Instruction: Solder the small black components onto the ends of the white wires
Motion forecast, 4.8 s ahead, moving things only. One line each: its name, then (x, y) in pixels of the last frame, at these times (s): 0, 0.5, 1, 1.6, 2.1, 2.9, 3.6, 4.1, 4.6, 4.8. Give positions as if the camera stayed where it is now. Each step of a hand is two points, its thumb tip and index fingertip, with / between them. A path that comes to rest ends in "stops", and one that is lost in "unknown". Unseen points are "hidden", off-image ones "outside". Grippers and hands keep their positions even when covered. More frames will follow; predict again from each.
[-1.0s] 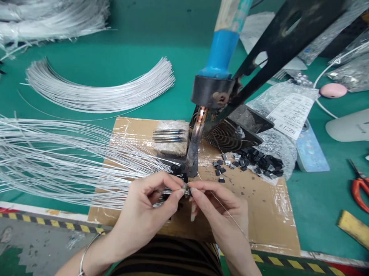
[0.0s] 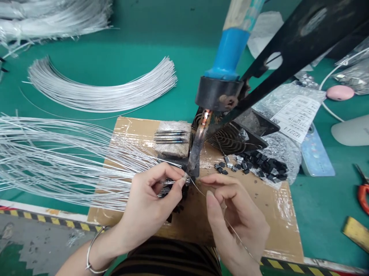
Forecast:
pair of white wires: (169, 182) (169, 176) stops
thin silver solder wire: (225, 220) (225, 212) (227, 211) (228, 210) (228, 211) stops
left hand: (185, 181)/(186, 189) (184, 175)/(185, 182) stops
right hand: (209, 197)/(211, 212) (204, 190)/(210, 206) (204, 188)/(210, 205) (204, 188)/(210, 206) (204, 187)/(210, 205) (203, 188)/(209, 206) (203, 188)/(210, 206) (202, 187)/(208, 205) stops

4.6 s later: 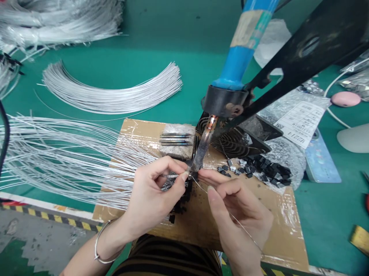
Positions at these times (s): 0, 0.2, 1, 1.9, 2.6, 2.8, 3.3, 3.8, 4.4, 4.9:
thin silver solder wire: (231, 214) (232, 215) (229, 215) (229, 214) (228, 215) (228, 215) (224, 214) stops
right hand: (206, 189)/(211, 207) (206, 189)/(211, 205) (206, 189)/(210, 207) (204, 190)/(208, 204) (205, 190)/(208, 206) (205, 191)/(209, 207) (202, 189)/(206, 204) (203, 189)/(206, 203) (203, 190)/(207, 205) (201, 190)/(204, 202)

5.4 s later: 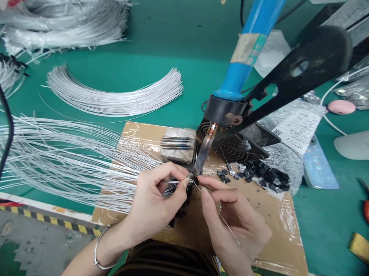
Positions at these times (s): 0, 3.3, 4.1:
pair of white wires: (172, 182) (150, 177) (153, 189)
small black component: (194, 180) (168, 179) (175, 189)
left hand: (188, 180)/(190, 188) (172, 185)/(172, 168) (175, 191)/(168, 196)

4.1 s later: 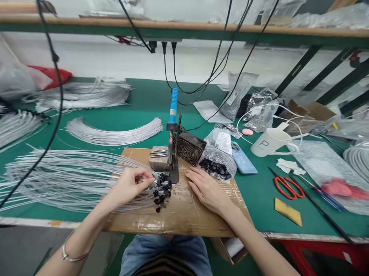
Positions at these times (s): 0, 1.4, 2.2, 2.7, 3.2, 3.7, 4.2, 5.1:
pair of white wires: (141, 180) (159, 174) (159, 170) (158, 169) (158, 168) (158, 168) (158, 169) (146, 173)
small black component: (156, 180) (170, 172) (170, 168) (170, 166) (170, 166) (170, 166) (171, 167) (159, 171)
thin silver solder wire: hidden (187, 186) (184, 184) (184, 181) (183, 181) (183, 181) (183, 180) (236, 183)
left hand: (156, 179)/(152, 187) (164, 173)/(166, 178) (165, 169)/(168, 172) (166, 167)/(168, 171) (165, 167)/(167, 170) (166, 166)/(168, 169) (166, 168)/(167, 171) (149, 171)/(155, 171)
right hand: (191, 183)/(183, 178) (178, 179)/(180, 182) (176, 177)/(176, 180) (176, 175)/(176, 177) (175, 175)/(175, 176) (175, 175)/(175, 177) (176, 176)/(175, 176) (244, 177)/(228, 181)

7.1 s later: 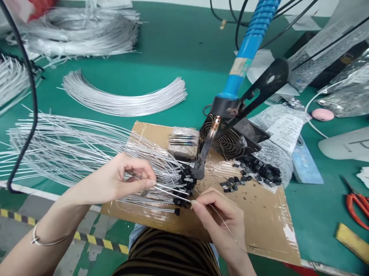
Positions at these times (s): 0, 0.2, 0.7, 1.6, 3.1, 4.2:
thin silver solder wire: (224, 223) (218, 218) (220, 216) (220, 208) (223, 197) (224, 198)
pair of white wires: (149, 183) (155, 184) (155, 188) (177, 187) (179, 178) (179, 179)
left hand: (158, 183)/(153, 196) (166, 183)/(161, 197) (167, 187)/(161, 201) (186, 186)/(185, 198) (188, 178)/(186, 189) (186, 178)/(187, 187)
right hand: (191, 201)/(194, 218) (185, 200)/(188, 214) (191, 200)/(194, 214) (205, 189)/(198, 199) (197, 181)/(192, 184) (199, 179)/(193, 186)

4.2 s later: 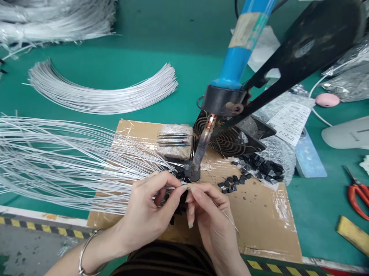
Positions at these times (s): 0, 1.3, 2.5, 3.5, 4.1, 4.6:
thin silver solder wire: (223, 212) (221, 213) (226, 214) (275, 232) (256, 237) (268, 231)
left hand: (179, 186)/(180, 197) (179, 185)/(182, 197) (179, 188)/(181, 199) (177, 185)/(181, 188) (177, 185)/(181, 191) (177, 184)/(181, 191)
right hand: (193, 189)/(187, 195) (189, 191)/(187, 189) (192, 192)/(187, 195) (251, 194)/(231, 190) (227, 195)/(229, 193) (230, 197)/(234, 195)

